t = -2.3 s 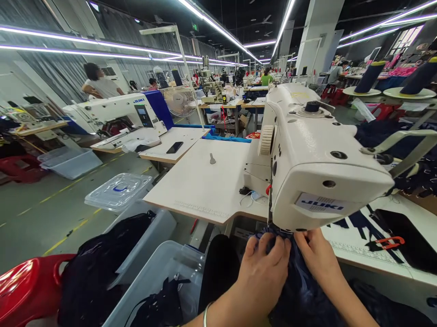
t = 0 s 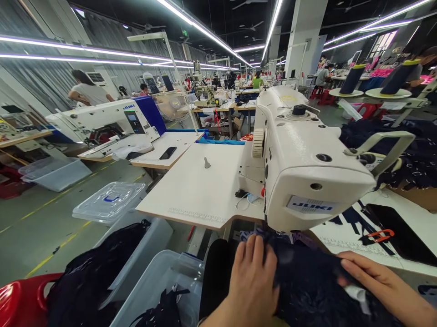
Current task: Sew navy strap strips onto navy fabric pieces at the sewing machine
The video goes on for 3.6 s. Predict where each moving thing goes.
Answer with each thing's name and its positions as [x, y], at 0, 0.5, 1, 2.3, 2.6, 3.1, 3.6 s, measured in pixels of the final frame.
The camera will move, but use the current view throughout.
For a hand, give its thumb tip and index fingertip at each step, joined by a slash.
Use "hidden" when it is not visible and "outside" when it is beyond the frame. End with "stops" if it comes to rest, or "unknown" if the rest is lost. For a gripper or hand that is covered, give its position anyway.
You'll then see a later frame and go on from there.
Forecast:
navy patterned bra piece: [304, 282] [295, 287] [296, 287] [296, 288] [296, 286] [297, 284] [293, 278]
left hand: [276, 271]/[271, 247] [276, 263]/[285, 247] [277, 266]/[286, 253] [277, 262]/[283, 244] [278, 263]/[284, 244] [278, 262]/[284, 244] [278, 260]/[280, 242]
right hand: [340, 263]/[337, 271] [293, 240]/[291, 232] [296, 244]/[286, 231] [291, 236]/[288, 247] [290, 235]/[284, 242] [291, 237]/[288, 247] [288, 235]/[287, 246]

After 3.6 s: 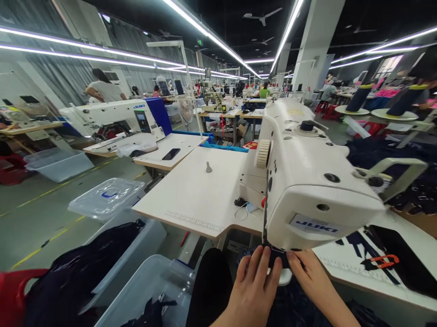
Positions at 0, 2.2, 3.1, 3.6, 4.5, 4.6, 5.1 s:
navy patterned bra piece: [290, 302] [306, 326] [278, 326] [279, 326] [288, 322] [287, 323] [270, 311]
navy strap strip: hidden [309, 295] [276, 286] [276, 287] [291, 287] [286, 290] [277, 293]
left hand: [275, 278]/[279, 259] [234, 245]/[232, 245] [267, 287]/[269, 294] [269, 288]/[269, 298] [282, 297]/[281, 296] [276, 296]/[273, 300] [260, 291]/[259, 282]
right hand: [288, 252]/[285, 264] [294, 283]/[285, 276] [293, 301]/[277, 282] [288, 299]/[275, 280] [298, 281]/[290, 273] [289, 297]/[279, 279] [281, 300]/[274, 301]

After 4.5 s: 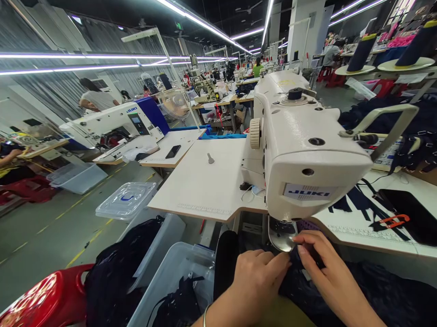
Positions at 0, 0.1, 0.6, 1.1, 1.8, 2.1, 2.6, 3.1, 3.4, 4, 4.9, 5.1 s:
navy patterned bra piece: [295, 280] [293, 280] [278, 271] [288, 276] [291, 278] [291, 277] [292, 276] [296, 265] [293, 264] [291, 264] [294, 261] [294, 260]
navy strap strip: [296, 253] [292, 256] [285, 259] [283, 259] [313, 281] [315, 284] [305, 243] [294, 227] stops
left hand: [287, 261]/[288, 260] [283, 261]/[281, 265] [270, 259]/[268, 253] [285, 270]/[281, 273] [290, 274]/[293, 271] [290, 277]/[296, 271] [295, 260]/[285, 248] [287, 264]/[295, 249] [283, 261]/[294, 250] [284, 255]/[293, 246] [293, 252]/[292, 232] [293, 252]/[292, 231]
right hand: [302, 247]/[295, 241] [295, 261]/[285, 247] [289, 265]/[284, 266] [291, 261]/[280, 254] [300, 274]/[303, 278] [299, 278]/[303, 282] [295, 248]/[295, 246] [291, 228]/[291, 222] [293, 220]/[289, 219] [295, 221]/[293, 226] [289, 213]/[282, 208] [289, 212]/[282, 206]

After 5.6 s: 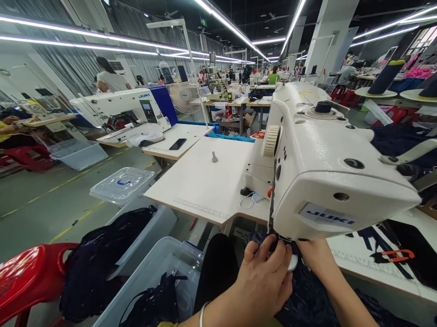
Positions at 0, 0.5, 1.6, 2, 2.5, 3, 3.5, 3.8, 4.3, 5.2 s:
navy patterned bra piece: [306, 292] [302, 293] [247, 280] [209, 268] [215, 262] stops
navy patterned bra piece: hidden hidden [321, 290] [303, 298] [304, 303] [271, 286] [295, 294] [297, 292] [299, 293] [301, 289]
left hand: [291, 272]/[292, 248] [292, 274]/[290, 247] [224, 245]/[222, 239] [208, 282]/[204, 275] [265, 257]/[284, 268] [255, 257]/[257, 259] [277, 257]/[274, 235] [285, 274]/[287, 258] [282, 270]/[287, 250] [282, 270]/[286, 250]
right hand: [290, 227]/[283, 220] [290, 227]/[284, 221] outside [299, 285]/[301, 290] [325, 316]/[319, 321] [276, 300]/[270, 267] [299, 260]/[300, 267] [302, 245]/[302, 250] [297, 243]/[289, 244] [295, 242]/[291, 250]

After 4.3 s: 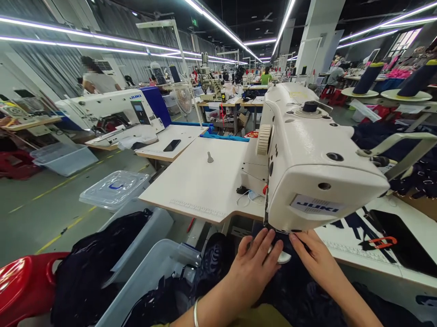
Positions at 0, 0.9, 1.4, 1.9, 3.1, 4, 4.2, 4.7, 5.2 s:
navy patterned bra piece: [294, 282] [296, 278] [292, 278] [299, 275] [296, 288] [294, 280] [291, 278] [296, 273] [304, 278]
left hand: [278, 263]/[282, 243] [278, 263]/[281, 243] [278, 263]/[278, 243] [285, 264]/[282, 245] [280, 264]/[286, 253] [270, 255]/[280, 245] [270, 255]/[280, 245] [263, 250]/[278, 241] [265, 252]/[283, 242]
right hand: [291, 236]/[284, 238] [289, 235]/[286, 243] [290, 234]/[286, 234] [303, 261]/[300, 255] [288, 235]/[291, 243] [290, 231]/[295, 240] [290, 231]/[293, 240] [295, 223]/[292, 227] [340, 205]/[343, 203]

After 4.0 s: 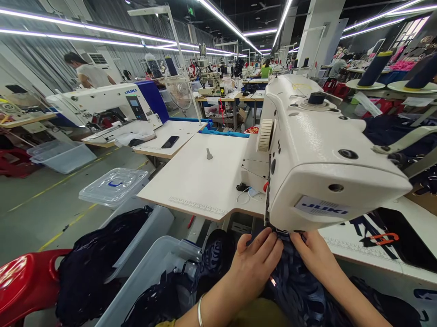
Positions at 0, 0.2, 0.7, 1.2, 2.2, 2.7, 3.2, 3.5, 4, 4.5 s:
navy patterned bra piece: [295, 280] [292, 277] [294, 272] [302, 276] [292, 282] [293, 284] [296, 284] [301, 281] [305, 278] [306, 278]
navy strap strip: hidden hidden [348, 207] [339, 207] [294, 235] [291, 236] [288, 235] stops
left hand: [271, 254]/[280, 244] [270, 254]/[280, 244] [263, 249]/[278, 239] [265, 251]/[283, 241] [282, 265]/[290, 254] [283, 267]/[293, 256] [287, 266]/[293, 253] [289, 269]/[291, 249] [291, 261]/[289, 241] [292, 259]/[290, 240]
right hand: [291, 229]/[296, 238] [290, 229]/[293, 238] [295, 221]/[292, 225] [340, 201]/[343, 199] [296, 227]/[300, 234] [292, 229]/[294, 235] [292, 230]/[292, 234] [292, 226]/[289, 226] [287, 223]/[281, 221] [286, 221]/[279, 221]

